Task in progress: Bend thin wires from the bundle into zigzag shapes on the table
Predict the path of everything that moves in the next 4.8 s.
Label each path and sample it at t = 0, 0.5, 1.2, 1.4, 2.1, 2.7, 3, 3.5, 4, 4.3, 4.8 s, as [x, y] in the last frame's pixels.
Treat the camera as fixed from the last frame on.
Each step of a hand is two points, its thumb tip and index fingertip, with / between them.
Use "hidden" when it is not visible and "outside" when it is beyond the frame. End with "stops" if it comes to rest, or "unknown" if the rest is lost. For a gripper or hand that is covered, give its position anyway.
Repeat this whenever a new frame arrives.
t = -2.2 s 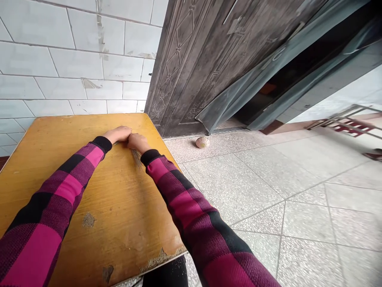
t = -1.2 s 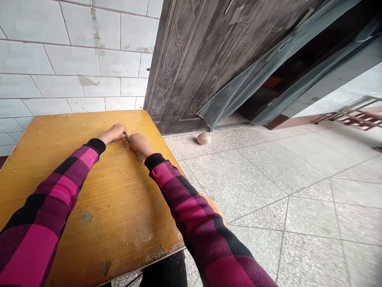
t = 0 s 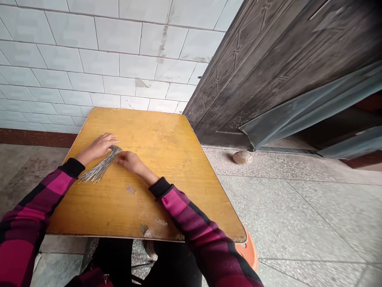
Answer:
thin silver wire: hidden hidden hidden hidden [129, 166] [155, 194] [155, 191] [150, 186] [150, 185] [146, 188] [150, 186]
left hand: [110, 148]/[118, 144] [108, 156]/[110, 155] [105, 157]/[111, 154] [107, 157]/[112, 154] [110, 159]/[112, 155] [133, 165]/[135, 166] [143, 170]/[141, 175] [141, 171]/[137, 177] [139, 170]/[136, 174] stops
right hand: [117, 162]/[116, 161] [116, 150]/[117, 148] [111, 152]/[113, 152] [114, 150]/[115, 150] [133, 147]/[133, 147] [145, 169]/[144, 171] [145, 172]/[143, 174] stops

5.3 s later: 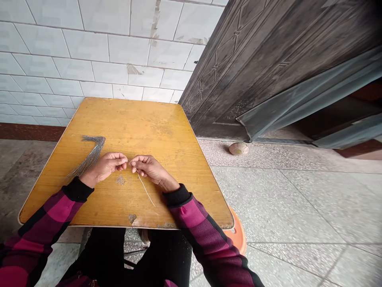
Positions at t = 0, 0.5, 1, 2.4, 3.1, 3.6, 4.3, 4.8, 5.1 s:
thin silver wire: [139, 176] [138, 172] [129, 161] [121, 168] [125, 175] [125, 176] [143, 158] [137, 157] [139, 156]
left hand: [128, 160]/[126, 163] [123, 157]/[121, 162] [114, 148]/[111, 149] [116, 153]/[116, 150] [128, 163]/[129, 162] [129, 162]/[132, 165] [128, 170]/[124, 175] [130, 166]/[125, 173] [132, 168]/[126, 174]
right hand: [131, 163]/[131, 165] [129, 164]/[130, 168] [131, 164]/[126, 159] unknown

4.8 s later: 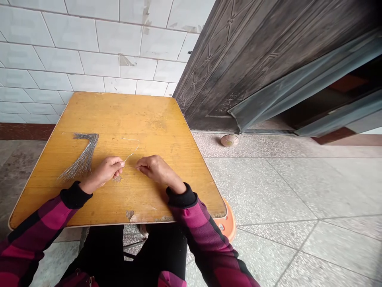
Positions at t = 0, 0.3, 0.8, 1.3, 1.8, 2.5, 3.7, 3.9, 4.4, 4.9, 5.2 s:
thin silver wire: [133, 153] [134, 152] [144, 153] [149, 152] stops
thin silver wire: hidden hidden hidden hidden hidden hidden [66, 156] [66, 154] [71, 149] [77, 142] [130, 147]
right hand: [139, 167]/[136, 171] [143, 167]/[139, 171] [151, 165]/[149, 168] [164, 154]/[161, 152] [157, 153]/[154, 155] [145, 161]/[143, 163] [144, 164]/[142, 167] [144, 164]/[142, 167] [144, 165]/[141, 168] [138, 166]/[135, 166] [133, 167]/[131, 162]

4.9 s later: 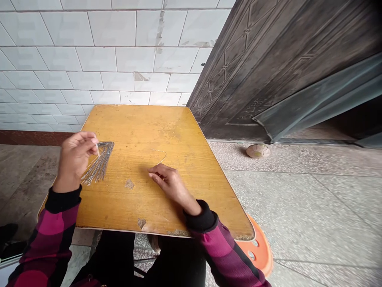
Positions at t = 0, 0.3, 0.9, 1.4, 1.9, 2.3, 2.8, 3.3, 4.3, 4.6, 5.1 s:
thin silver wire: [97, 150] [143, 156] [150, 184] [145, 173] [139, 167] [137, 171] [141, 172] [143, 173] [144, 163] stops
left hand: [99, 141]/[95, 137] [146, 154]/[140, 148] [136, 146]/[135, 151] [134, 150]/[133, 155] [130, 149]/[129, 151] [135, 153]/[134, 156] [143, 159]/[143, 163] [147, 162]/[145, 165] [140, 174]/[134, 181] stops
right hand: [150, 174]/[148, 174] [146, 175]/[144, 170] [148, 174]/[147, 176] [144, 178]/[142, 176] [146, 181]/[144, 185] [142, 187]/[144, 190] [139, 192]/[141, 194] [139, 190]/[139, 192] [155, 177]/[154, 178] [157, 178]/[156, 178] [168, 173]/[166, 175]

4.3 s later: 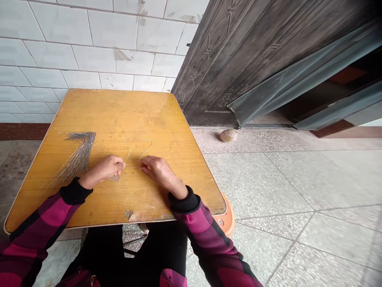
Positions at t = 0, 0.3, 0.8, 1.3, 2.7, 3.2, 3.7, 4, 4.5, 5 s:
thin silver wire: hidden hidden hidden hidden hidden hidden [58, 157] [72, 149] [128, 171] [139, 182]
left hand: [125, 165]/[120, 173] [127, 165]/[120, 173] [128, 166]/[121, 173] [126, 163]/[122, 170] [68, 150]/[68, 152] [72, 153]/[69, 155] [64, 149]/[65, 149] [76, 140]/[76, 140] [129, 158]/[127, 162] [104, 136]/[106, 137]
right hand: [141, 167]/[139, 168] [143, 168]/[142, 168] [154, 162]/[151, 164] [161, 156]/[158, 156] [156, 157]/[155, 156] [155, 158]/[155, 157] [154, 158]/[154, 156] [152, 154]/[150, 156] [127, 174]/[127, 173] [136, 172]/[137, 174]

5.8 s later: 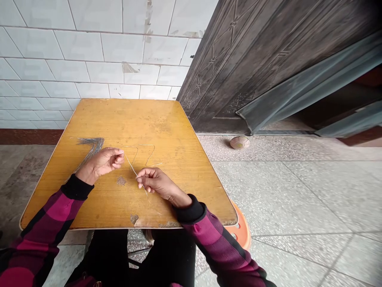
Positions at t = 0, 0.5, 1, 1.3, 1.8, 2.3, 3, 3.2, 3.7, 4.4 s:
thin silver wire: [134, 170] [130, 165] [127, 164] [127, 166] [126, 169] [127, 173] [128, 179] [128, 176] [132, 173] [143, 170]
left hand: [124, 153]/[117, 156] [113, 148]/[111, 148] [114, 148]/[113, 147] [115, 149]/[114, 147] [117, 150]/[117, 149] [124, 155]/[124, 153] [133, 161]/[134, 162] [130, 158]/[133, 160] [122, 153]/[125, 161] [142, 182]/[138, 188]
right hand: [137, 179]/[139, 181] [138, 176]/[136, 177] [137, 180]/[136, 183] [137, 182]/[133, 182] [134, 185]/[134, 184] [132, 190]/[130, 189] [129, 193]/[126, 192] [132, 191]/[128, 189] [136, 187]/[134, 188] [154, 176]/[152, 178]

